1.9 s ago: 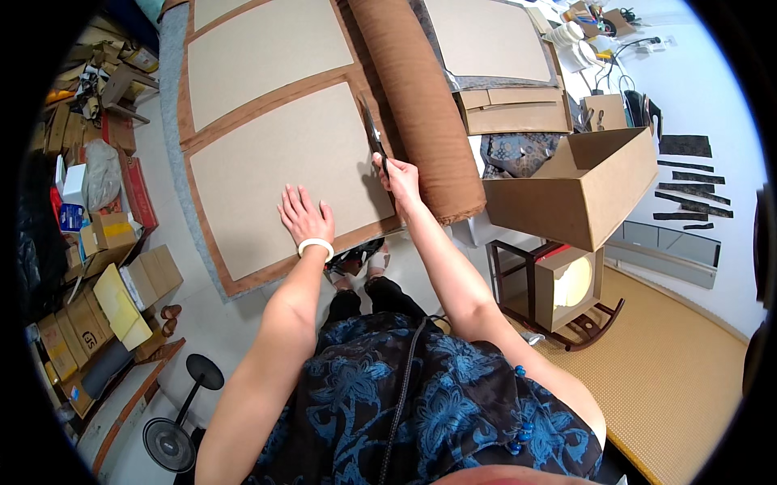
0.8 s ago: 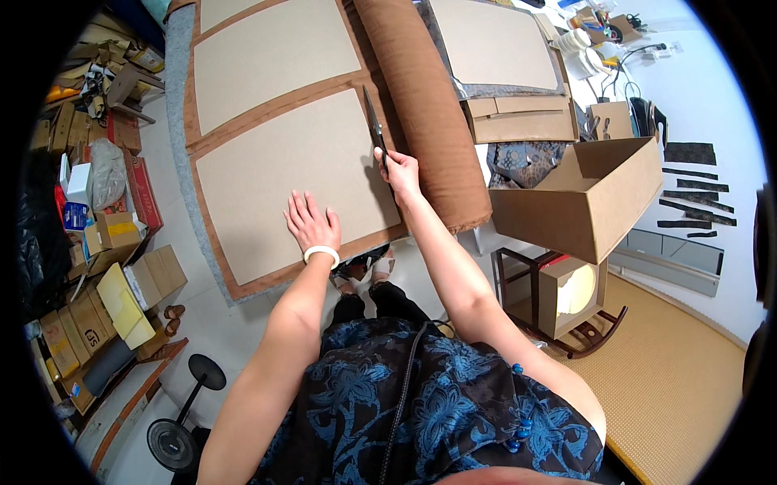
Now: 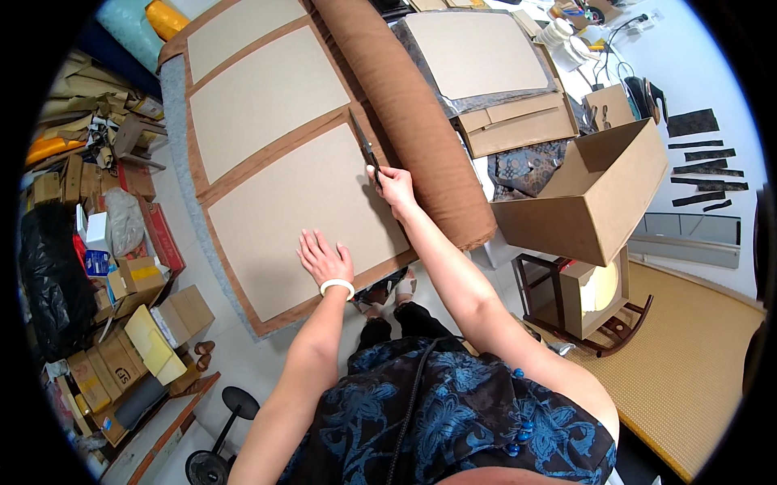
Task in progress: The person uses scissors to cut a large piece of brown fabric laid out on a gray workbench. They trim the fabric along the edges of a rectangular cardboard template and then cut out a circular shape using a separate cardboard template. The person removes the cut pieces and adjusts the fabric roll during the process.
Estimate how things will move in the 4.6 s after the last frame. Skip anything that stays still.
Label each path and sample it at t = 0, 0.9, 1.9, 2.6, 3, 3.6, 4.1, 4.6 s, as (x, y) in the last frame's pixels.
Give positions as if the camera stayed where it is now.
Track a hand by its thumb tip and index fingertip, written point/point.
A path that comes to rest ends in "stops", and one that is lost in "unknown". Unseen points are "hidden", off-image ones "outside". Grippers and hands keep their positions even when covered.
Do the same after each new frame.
black-handled tailor scissors: (369, 153) (379, 204) (405, 189) (398, 188) (416, 90) (612, 7) (591, 20) (580, 44)
cardboard template with brown fabric backing: (297, 218) (297, 218) (302, 218) (291, 239) (254, 201) (516, 8) (516, 30) (492, 60)
left hand: (338, 245)/(315, 230) (339, 241)/(315, 229) (249, 286)/(244, 285) (230, 293)/(226, 293) (131, 243)/(123, 238) outside (420, 8)/(409, 4) (428, 78)/(425, 79)
right hand: (367, 168)/(368, 176) (389, 243)/(399, 226) (404, 221)/(418, 210) (395, 226)/(411, 211) (423, 119)/(438, 115) (613, 22)/(619, 28) (595, 32)/(598, 36) (586, 61)/(591, 67)

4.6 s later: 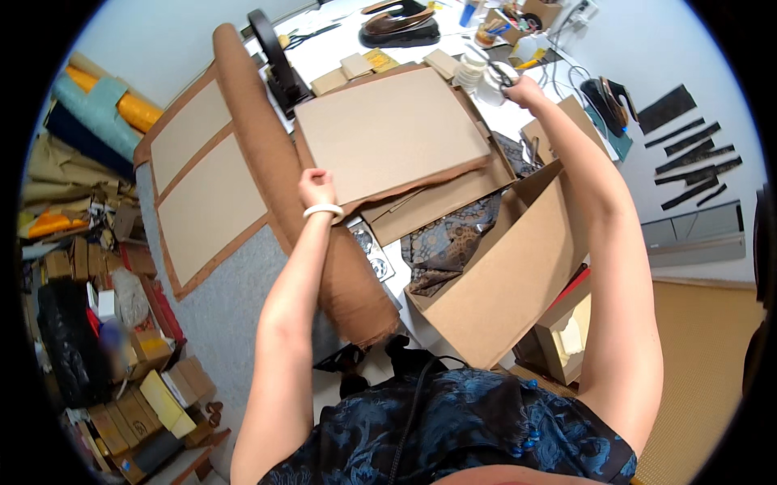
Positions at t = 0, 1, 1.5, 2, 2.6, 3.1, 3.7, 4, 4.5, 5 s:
black-handled tailor scissors: (498, 70) (255, 387) (248, 354) (212, 337) stops
cardboard template with brown fabric backing: (391, 131) (320, 173) stops
large brown fabric sheet: (193, 162) (193, 162) (193, 162) (193, 162) (193, 162) (190, 169) (189, 171) (194, 173) (209, 175) (216, 192)
left hand: (327, 173)/(323, 175) (210, 377)/(204, 372) (173, 390)/(171, 387) (153, 293)/(152, 286) (174, 188)/(176, 195) (176, 193)/(174, 196) (171, 205)/(169, 208) (170, 192)/(175, 201) (163, 159)/(170, 168) (158, 163)/(160, 165)
right hand: (502, 91)/(513, 94) (286, 381)/(281, 363) (274, 355)/(284, 355) (209, 303)/(222, 303) (207, 288)/(209, 292) (200, 290)/(200, 297) (207, 295)/(210, 302) (199, 289)/(205, 297) (185, 257)/(181, 263) (201, 278)/(196, 281)

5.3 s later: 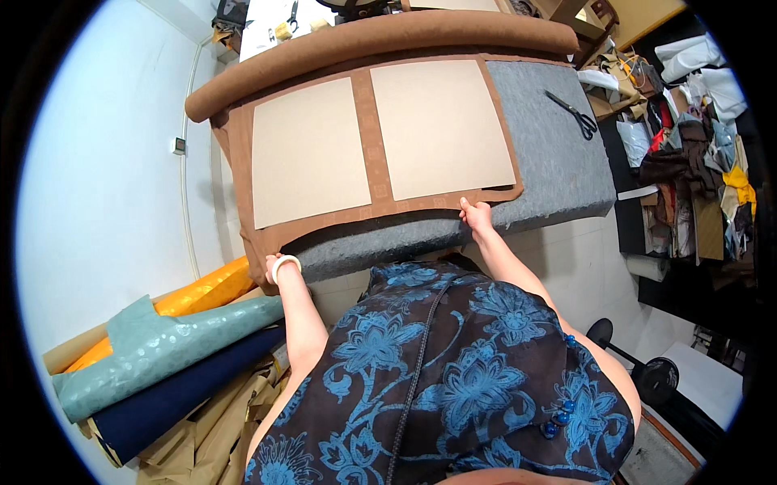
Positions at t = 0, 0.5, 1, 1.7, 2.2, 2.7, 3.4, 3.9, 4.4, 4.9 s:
large brown fabric sheet: (371, 137) (377, 143) (368, 147) (368, 147) (318, 162) (333, 153) stops
rectangular cardboard template: (442, 126) (442, 126) (442, 126) (442, 126) (442, 126) (391, 150) (399, 148) stops
left hand: (268, 257)/(271, 259) (288, 258)/(291, 258) (334, 219)/(335, 219) (328, 213)/(316, 214) (323, 229)/(320, 230) (345, 211)/(338, 209) (349, 220)/(342, 217) stops
right hand: (460, 198)/(463, 211) (464, 205)/(468, 218) (522, 204)/(520, 205) (469, 187)/(477, 184) (468, 196)/(476, 200) (463, 187)/(468, 185) (467, 199)/(473, 197) (468, 196)/(474, 194) (472, 195)/(476, 193) (474, 182)/(477, 180)

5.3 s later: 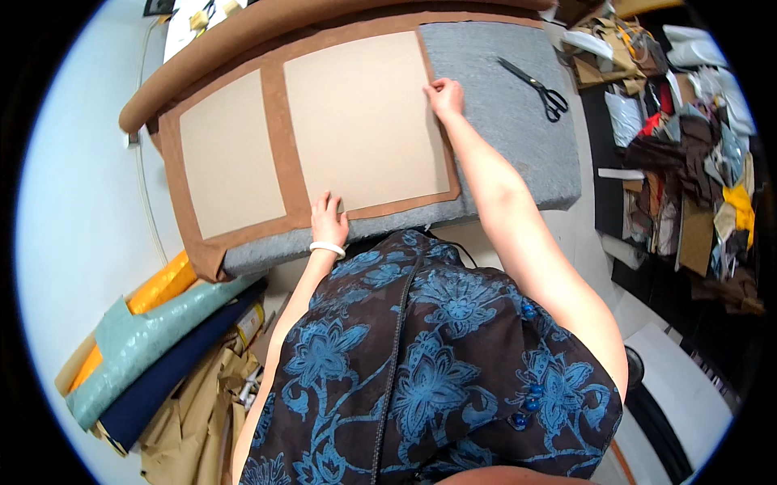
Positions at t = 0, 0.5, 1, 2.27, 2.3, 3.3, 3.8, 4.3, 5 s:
black-handled tailor scissors: (537, 85) (537, 85) (537, 85) (542, 98) (545, 101) (391, 238) (383, 226) (382, 226) (379, 208)
rectangular cardboard template: (365, 120) (429, 112) stops
left hand: (344, 214)/(339, 199) (342, 218)/(338, 200) (325, 216)/(318, 201) (308, 239)/(304, 216) (313, 235)/(309, 212) (358, 218)/(365, 196) (362, 218)/(368, 195) stops
right hand: (426, 88)/(432, 87) (512, 155)/(514, 161) (533, 161)/(542, 151) (536, 119)/(551, 120) (539, 119)/(554, 122) (395, 264)/(391, 261) (385, 249)/(381, 252) (383, 250)/(380, 248) (379, 233)/(376, 231)

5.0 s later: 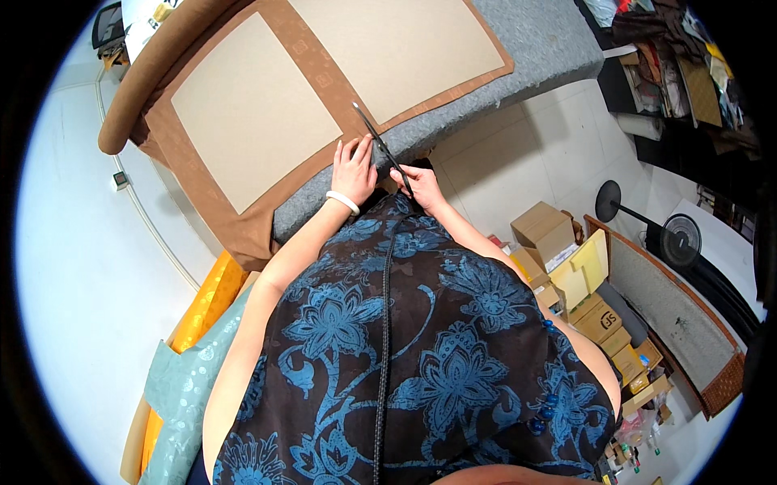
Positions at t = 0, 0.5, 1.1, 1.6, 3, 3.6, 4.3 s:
black-handled tailor scissors: (382, 145) (376, 137) (366, 118) (359, 98) (308, 26) (309, 30) outside
left hand: (373, 167)/(370, 139) (378, 172)/(372, 141) (378, 178)/(376, 144) (383, 182)/(381, 148) (390, 188)/(388, 149) (389, 186)/(386, 149) (452, 25)/(430, 13)
right hand: (393, 172)/(390, 171) (388, 162)/(384, 165) (380, 145)/(375, 147) (370, 122)/(371, 134) (307, 34)/(318, 49) (310, 40)/(318, 54) outside

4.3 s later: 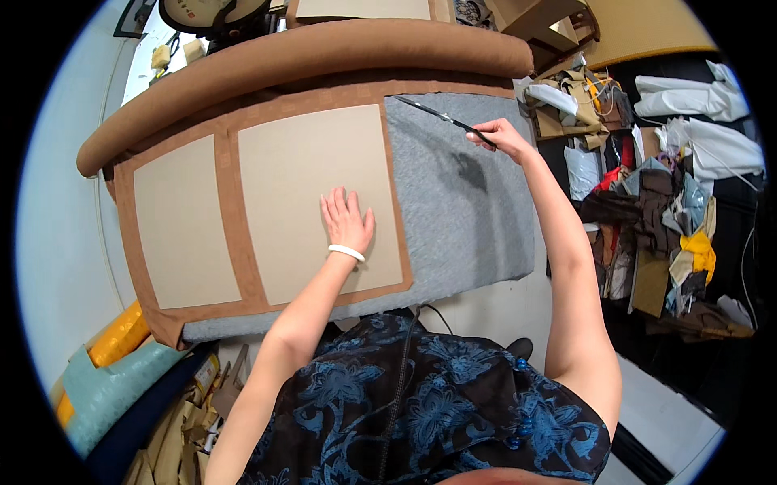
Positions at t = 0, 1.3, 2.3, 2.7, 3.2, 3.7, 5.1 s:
black-handled tailor scissors: (449, 119) (415, 98) (415, 99) (398, 98) (390, 97) (379, 99) (343, 101)
right hand: (468, 136)/(468, 137) (446, 103)/(438, 100) (447, 104)/(438, 102) (428, 103)/(421, 104) (420, 103)/(414, 102) (410, 104)/(402, 101) (371, 106)/(367, 106)

